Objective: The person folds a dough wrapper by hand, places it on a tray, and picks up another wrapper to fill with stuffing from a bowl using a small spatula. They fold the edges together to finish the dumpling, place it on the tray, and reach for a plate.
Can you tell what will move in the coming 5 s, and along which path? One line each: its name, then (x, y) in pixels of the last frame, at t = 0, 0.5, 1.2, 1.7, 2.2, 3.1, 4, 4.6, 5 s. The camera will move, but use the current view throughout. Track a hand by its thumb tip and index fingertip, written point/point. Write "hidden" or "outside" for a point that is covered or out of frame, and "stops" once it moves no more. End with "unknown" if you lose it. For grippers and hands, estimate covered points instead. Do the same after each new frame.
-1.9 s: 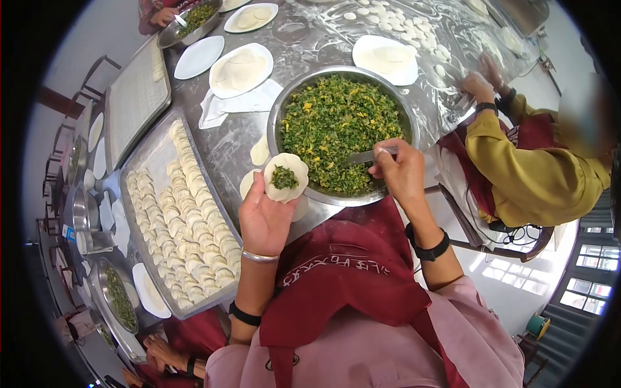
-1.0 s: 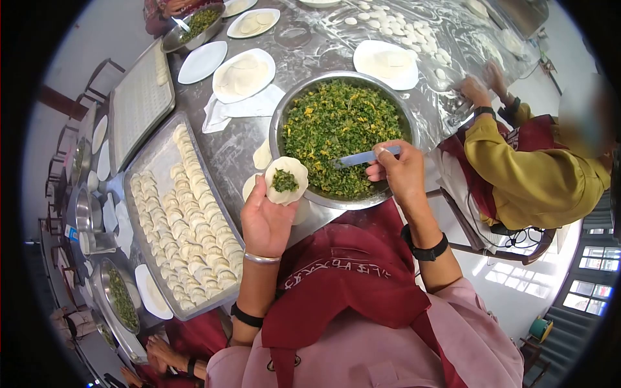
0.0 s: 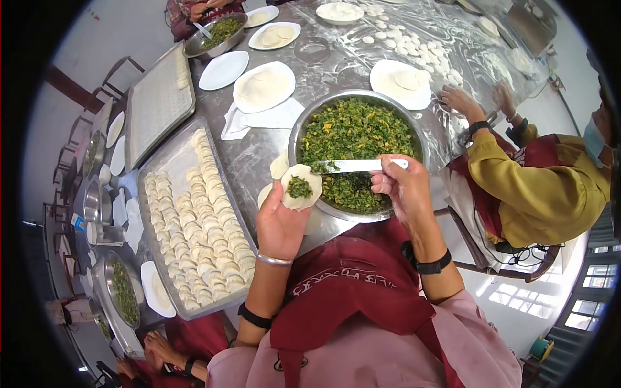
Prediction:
round dough wrapper with green filling (dumpling): (301, 187) (303, 184) (325, 198) (328, 194) (338, 200) (333, 181) (337, 188) (339, 191) (339, 195)
small flat metal spatula: (359, 166) (334, 196) (365, 183) hidden hidden (368, 216) hidden hidden hidden
left hand: (272, 181)/(295, 169) (273, 175)/(297, 164) (299, 187)/(322, 178) (304, 184)/(325, 174) (312, 189)/(338, 179) (330, 187)/(328, 164) (337, 195)/(336, 174) stops
right hand: (385, 159)/(379, 159) (363, 216)/(354, 206) (392, 173)/(386, 172) (365, 227)/(366, 215) (359, 220)/(355, 210) (360, 192)/(363, 170) (354, 196)/(355, 182) (349, 201)/(355, 164) (347, 205)/(347, 177)

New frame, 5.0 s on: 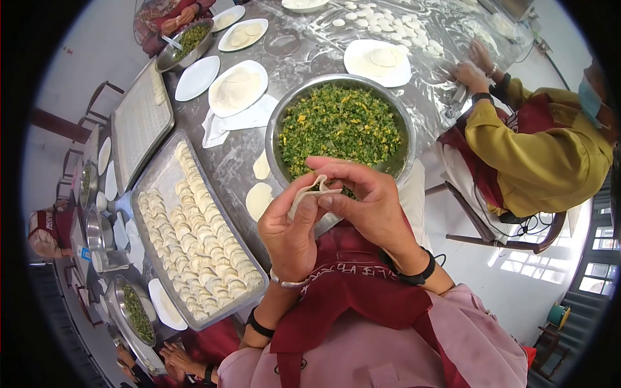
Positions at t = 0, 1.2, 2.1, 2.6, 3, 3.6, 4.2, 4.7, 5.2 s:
round dough wrapper with green filling (dumpling): (313, 190) (314, 195) (313, 212) (308, 196) (311, 201) (307, 207) (316, 214) (320, 205) (327, 211)
left hand: (309, 195)/(310, 173) (313, 198)/(315, 177) (320, 214)/(327, 178) (321, 206)/(312, 171) (322, 205)/(315, 173) (320, 206)/(319, 175) (324, 220)/(320, 177) (332, 217)/(316, 174) (331, 229)/(323, 187)
right hand: (324, 200)/(319, 170) (325, 198)/(322, 180) (328, 211)/(322, 200) (325, 200)/(323, 182) (327, 198)/(324, 186) (322, 207)/(316, 194) (321, 221)/(312, 204) (322, 210)/(320, 199) (317, 229)/(305, 207)

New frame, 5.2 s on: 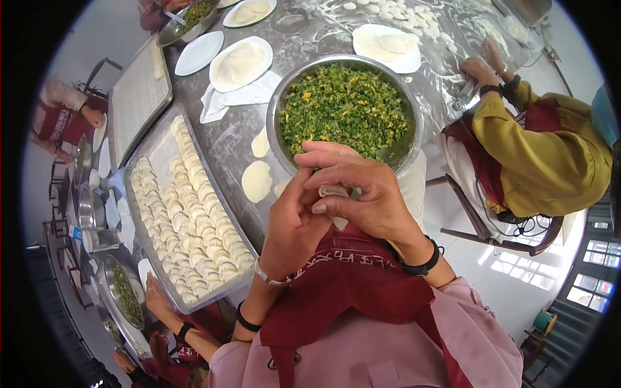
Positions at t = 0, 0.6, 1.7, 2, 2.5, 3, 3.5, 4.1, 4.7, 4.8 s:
round dough wrapper with green filling (dumpling): (331, 192) (325, 198) (317, 196) (316, 195) (315, 188) (317, 191) (317, 201) (325, 208) (319, 193) (317, 193)
left hand: (333, 211)/(328, 166) (334, 209)/(312, 160) (295, 190)/(316, 166) (300, 195)/(314, 161) (300, 196)/(311, 156) (302, 198)/(315, 160) (291, 198)/(323, 167) (290, 198)/(333, 183) (323, 199)/(324, 168) (322, 200)/(323, 168)
right hand: (320, 211)/(309, 186) (316, 206)/(311, 192) (318, 196)/(303, 166) (316, 204)/(305, 155) (325, 187)/(323, 168) (327, 185)/(321, 173) (329, 201)/(324, 190) (324, 208)/(319, 199) (326, 196)/(323, 185) (324, 193)/(322, 185)

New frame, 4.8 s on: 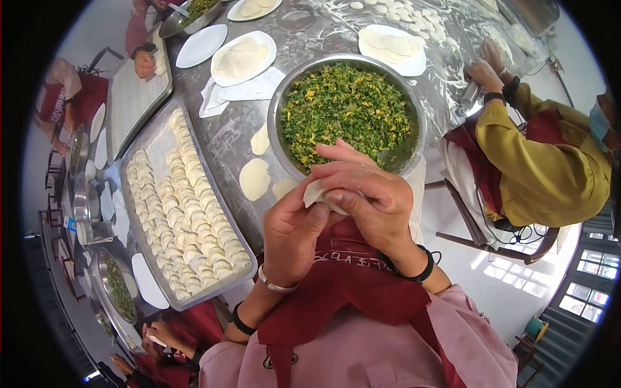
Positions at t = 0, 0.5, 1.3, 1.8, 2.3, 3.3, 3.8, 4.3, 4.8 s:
round dough wrapper with green filling (dumpling): (319, 196) (321, 201) (323, 206) (319, 206) (314, 207) (305, 203) (226, 194) (150, 168) (169, 144)
left hand: (324, 203)/(326, 171) (323, 204)/(325, 181) (328, 210)/(334, 189) (332, 216)/(335, 197) (329, 216)/(321, 178) (278, 185)/(313, 170) (225, 200)/(232, 173) (149, 171)/(150, 158) (168, 147)/(170, 136)
right hand: (327, 197)/(325, 188) (326, 200)/(326, 192) (324, 207)/(322, 199) (319, 214)/(318, 204) (323, 216)/(312, 196) (306, 204)/(299, 164) (307, 200)/(301, 167) (364, 193)/(358, 180) (385, 195)/(379, 184)

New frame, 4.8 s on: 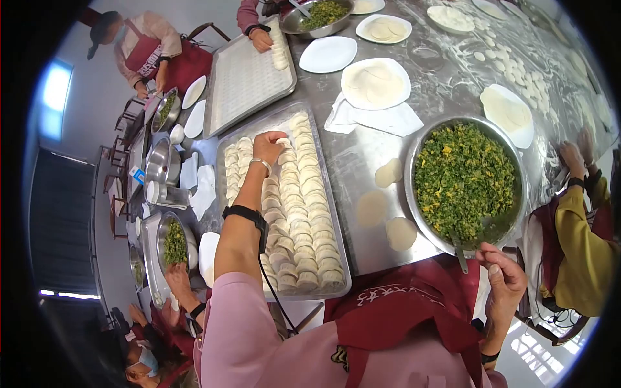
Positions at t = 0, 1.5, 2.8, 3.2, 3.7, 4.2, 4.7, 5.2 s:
small flat metal spatula: (459, 250) (464, 254) (480, 211) (476, 208) (478, 204) (482, 205) (477, 210) (457, 229)
round dough wrapper: (401, 233) (408, 236) (404, 244) (396, 239) (409, 225) (411, 221) (432, 213) (428, 213)
left hand: (283, 146)/(286, 136) (396, 232)/(400, 214) (396, 243)/(400, 235) (394, 241)/(399, 224) (408, 232)/(415, 208) (403, 217)/(413, 204) (416, 203)/(434, 191) (399, 195)/(428, 188)
right hand: (492, 266)/(489, 255) (467, 259)/(467, 247) (491, 205)/(486, 204) (489, 203)/(482, 200) (500, 204)/(491, 198) (505, 206)/(496, 201) (502, 214)/(493, 206) (475, 247)/(473, 238)

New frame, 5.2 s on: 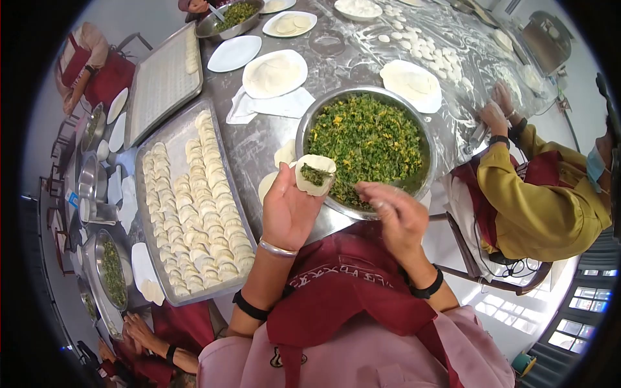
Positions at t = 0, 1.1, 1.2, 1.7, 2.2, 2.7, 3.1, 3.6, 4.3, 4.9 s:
small flat metal spatula: (347, 185) (365, 180) (364, 182) (385, 177) (386, 213) hidden hidden hidden hidden hidden
round dough wrapper: (314, 175) (327, 196) (325, 196) (325, 192) (343, 190) (356, 198) (355, 199) (349, 178) (353, 188) (347, 194)
left hand: (282, 162)/(312, 152) (293, 179)/(329, 173) (292, 180)/(329, 174) (293, 177)/(326, 171) (310, 173)/(343, 170) (323, 184)/(353, 177) (363, 206)/(361, 181) (345, 188)/(342, 165) (352, 197)/(351, 174) (345, 199)/(345, 177)
right hand: (373, 201)/(368, 192) (396, 168)/(388, 166) (393, 169)/(386, 166) (415, 168)/(408, 164) (376, 226)/(378, 201) (367, 218)/(369, 209) (368, 202)/(372, 193) (362, 192)/(368, 174) (367, 193)/(371, 181) (359, 201)/(362, 188)

